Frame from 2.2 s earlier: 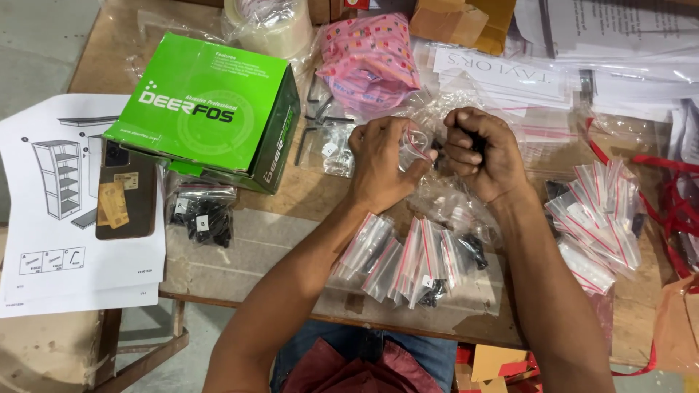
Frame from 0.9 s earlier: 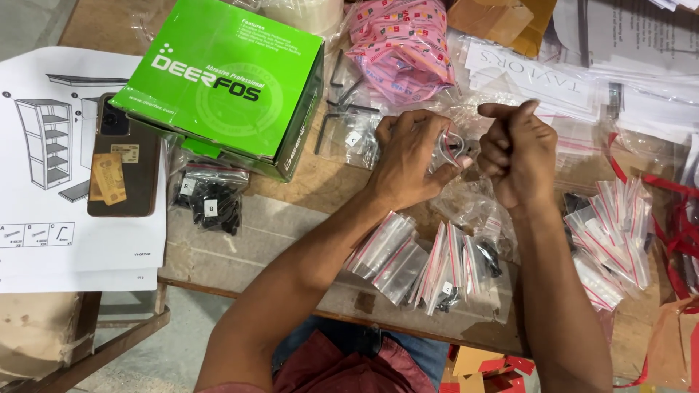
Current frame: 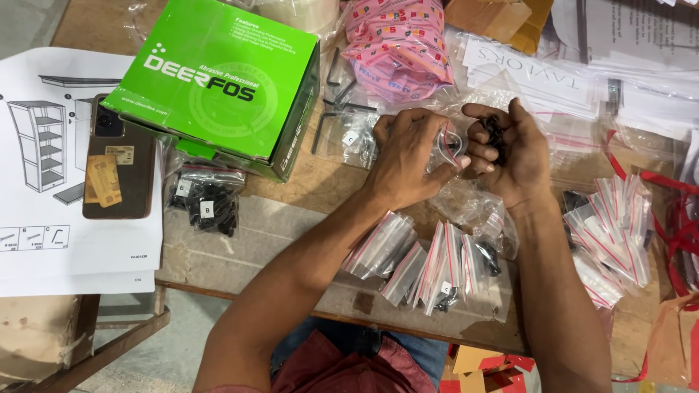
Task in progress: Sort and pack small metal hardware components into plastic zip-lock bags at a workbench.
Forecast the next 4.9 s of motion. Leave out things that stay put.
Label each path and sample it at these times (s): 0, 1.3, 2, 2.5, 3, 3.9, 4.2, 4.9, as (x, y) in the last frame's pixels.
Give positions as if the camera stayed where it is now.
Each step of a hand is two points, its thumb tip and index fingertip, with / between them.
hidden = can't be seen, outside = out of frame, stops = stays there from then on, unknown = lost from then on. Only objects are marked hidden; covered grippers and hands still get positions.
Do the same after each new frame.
handful of black screws: (494, 139) (469, 150) (497, 142) (501, 142) (504, 143) (508, 147) (509, 148) (496, 140)
left hand: (465, 167)/(449, 115) (450, 177)/(451, 128) (462, 172)/(449, 123) (453, 175)/(452, 129) (464, 171)/(451, 123) (452, 178)/(451, 131) (465, 174)/(450, 128) (465, 174)/(450, 128)
right hand: (519, 101)/(472, 113) (481, 134)/(484, 168) (493, 123)/(473, 120) (481, 126)/(454, 119) (503, 115)/(483, 108) (476, 141)/(456, 119) (513, 121)/(482, 106) (496, 122)/(479, 106)

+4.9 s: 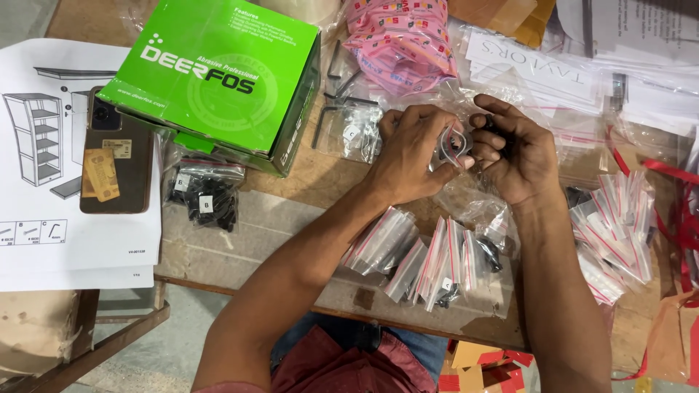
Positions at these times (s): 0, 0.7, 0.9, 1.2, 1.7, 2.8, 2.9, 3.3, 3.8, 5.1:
handful of black screws: (500, 135) (497, 137) (499, 136) (501, 135) (505, 134) (500, 140) (502, 143) (500, 134) (493, 136) (511, 148)
right hand: (500, 116)/(483, 99) (511, 104)/(493, 117) (495, 116)/(478, 124) (515, 101)/(480, 108) (506, 112)/(489, 100) (511, 122)/(479, 100) (505, 124)/(482, 100) (507, 112)/(488, 98) (503, 117)/(482, 98) (520, 111)/(487, 98)

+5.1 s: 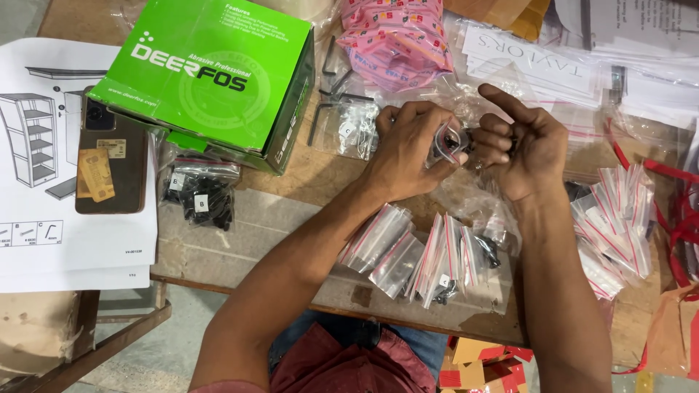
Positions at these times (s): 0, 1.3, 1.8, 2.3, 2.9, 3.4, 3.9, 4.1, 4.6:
small clear zip-lock bag: (449, 142) (449, 143) (448, 140) (441, 133) (446, 122) (456, 105) (459, 109) stops
handful of black screws: (511, 142) hidden hidden (476, 153) stops
left hand: (461, 165)/(454, 122) (457, 166)/(451, 122) (462, 157)/(448, 117) (457, 149)/(445, 115) (444, 164)/(442, 71) (456, 138)/(457, 109) (462, 141)/(464, 111) (469, 155)/(470, 116) (458, 146)/(460, 119)
right hand: (521, 104)/(487, 91) (494, 118)/(466, 107) (565, 96)/(544, 109) (484, 110)/(472, 103) (460, 135)/(460, 89) (489, 79)/(489, 77) (498, 73)/(498, 78) (498, 71)/(500, 78) (492, 81)/(494, 87)

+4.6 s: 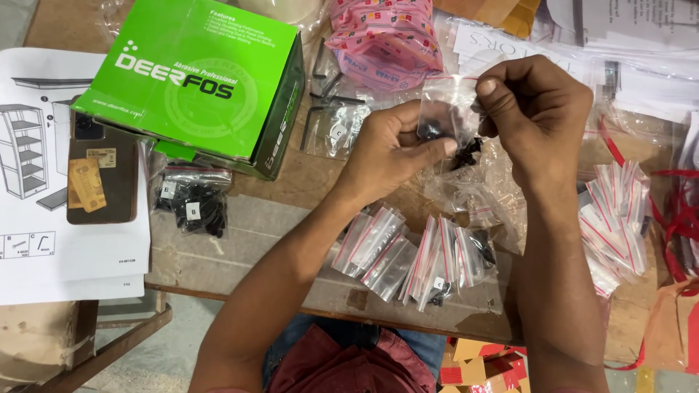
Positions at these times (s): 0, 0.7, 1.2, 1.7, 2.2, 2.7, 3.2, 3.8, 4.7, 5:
small clear zip-lock bag: (448, 114) (449, 119) (452, 111) (462, 112) (460, 110) (460, 110) (461, 113) (461, 112) (438, 125) (436, 130)
left hand: (451, 147)/(452, 119) (452, 157)/(456, 115) (443, 155)/(446, 112) (440, 164)/(453, 110) (458, 168)/(457, 114) (443, 160)/(451, 110) (445, 159)/(455, 111) (445, 159)/(453, 110) (426, 116)/(431, 103) (427, 120)/(429, 105)
right hand: (482, 81)/(485, 87) (484, 82)/(486, 93) (489, 79)/(490, 88) (503, 72)/(502, 78) (501, 71)/(503, 78) (500, 71)/(502, 78) (498, 72)/(500, 82) (502, 77)/(503, 86) (457, 116)/(464, 105) (447, 127)/(453, 115)

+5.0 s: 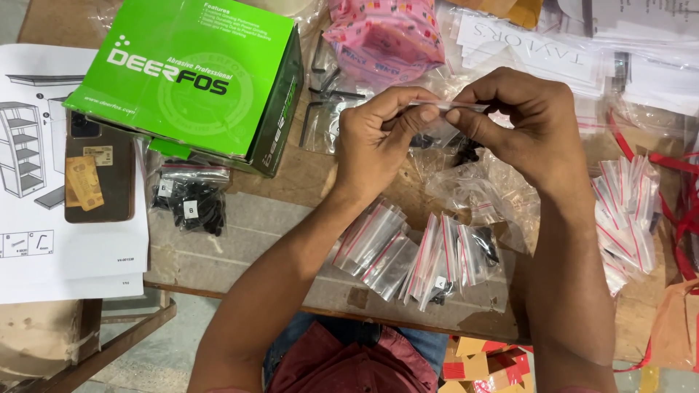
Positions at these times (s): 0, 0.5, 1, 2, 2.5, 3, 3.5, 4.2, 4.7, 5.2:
small clear zip-lock bag: (441, 123) (437, 133) (433, 137) (436, 133) (434, 135) (449, 129) (558, 223) (480, 256) stops
handful of black screws: (466, 152) (466, 152) (466, 152) (466, 152) (466, 152) (466, 152) (466, 152) (466, 152) (461, 143) (468, 131)
left hand: (431, 113)/(434, 97) (431, 116)/(429, 120) (422, 113)/(419, 115) (433, 116)/(428, 116) (432, 121)/(427, 124) (442, 129)/(443, 128) (445, 153)/(449, 156) (455, 215)/(468, 207) (451, 211)/(468, 205) (451, 210)/(463, 205)
right hand: (452, 120)/(459, 107) (443, 133)/(445, 122) (460, 133)/(461, 122) (448, 135)/(449, 120) (450, 135)/(451, 118) (463, 131)/(475, 122) (626, 231)/(613, 234) (490, 280)/(498, 265) (466, 162)/(460, 113) (473, 139)/(472, 118)

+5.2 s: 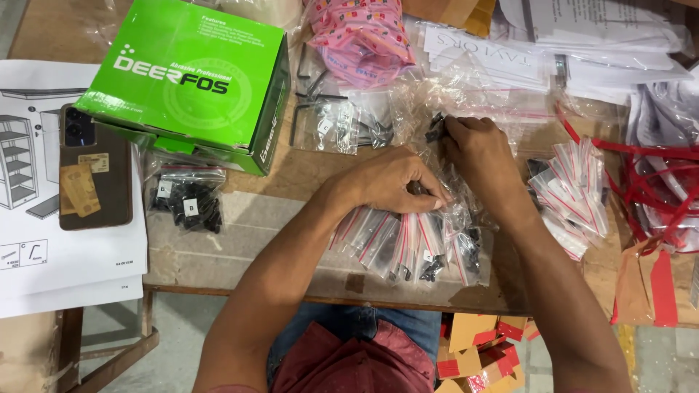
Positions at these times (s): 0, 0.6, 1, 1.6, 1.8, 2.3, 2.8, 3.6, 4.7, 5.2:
handful of black screws: (443, 131) (487, 122) (476, 126) (460, 132) (455, 134) (452, 145) (449, 157) (451, 154) (442, 135) (446, 137)
pink patterned plastic bag: (360, 38) (360, 38) (360, 38) (360, 38) (360, 38) (360, 38) (360, 38) (360, 38) (365, 36) (357, 23)
left hand: (433, 206)/(442, 201) (436, 206)/(441, 204) (434, 206)/(441, 203) (434, 207)/(438, 203) (434, 206)/(442, 204) (434, 207)/(441, 203) (433, 206)/(441, 202) (431, 207)/(439, 203) (372, 99)/(379, 82) (348, 45)/(348, 38)
right hand: (444, 146)/(441, 128) (489, 110)/(481, 104) (481, 111)/(473, 126) (467, 131)/(463, 130) (456, 139)/(458, 123) (451, 144)/(454, 136) (452, 161)/(451, 147) (446, 154)/(455, 152) (449, 107)/(438, 116) (447, 109)/(435, 119)

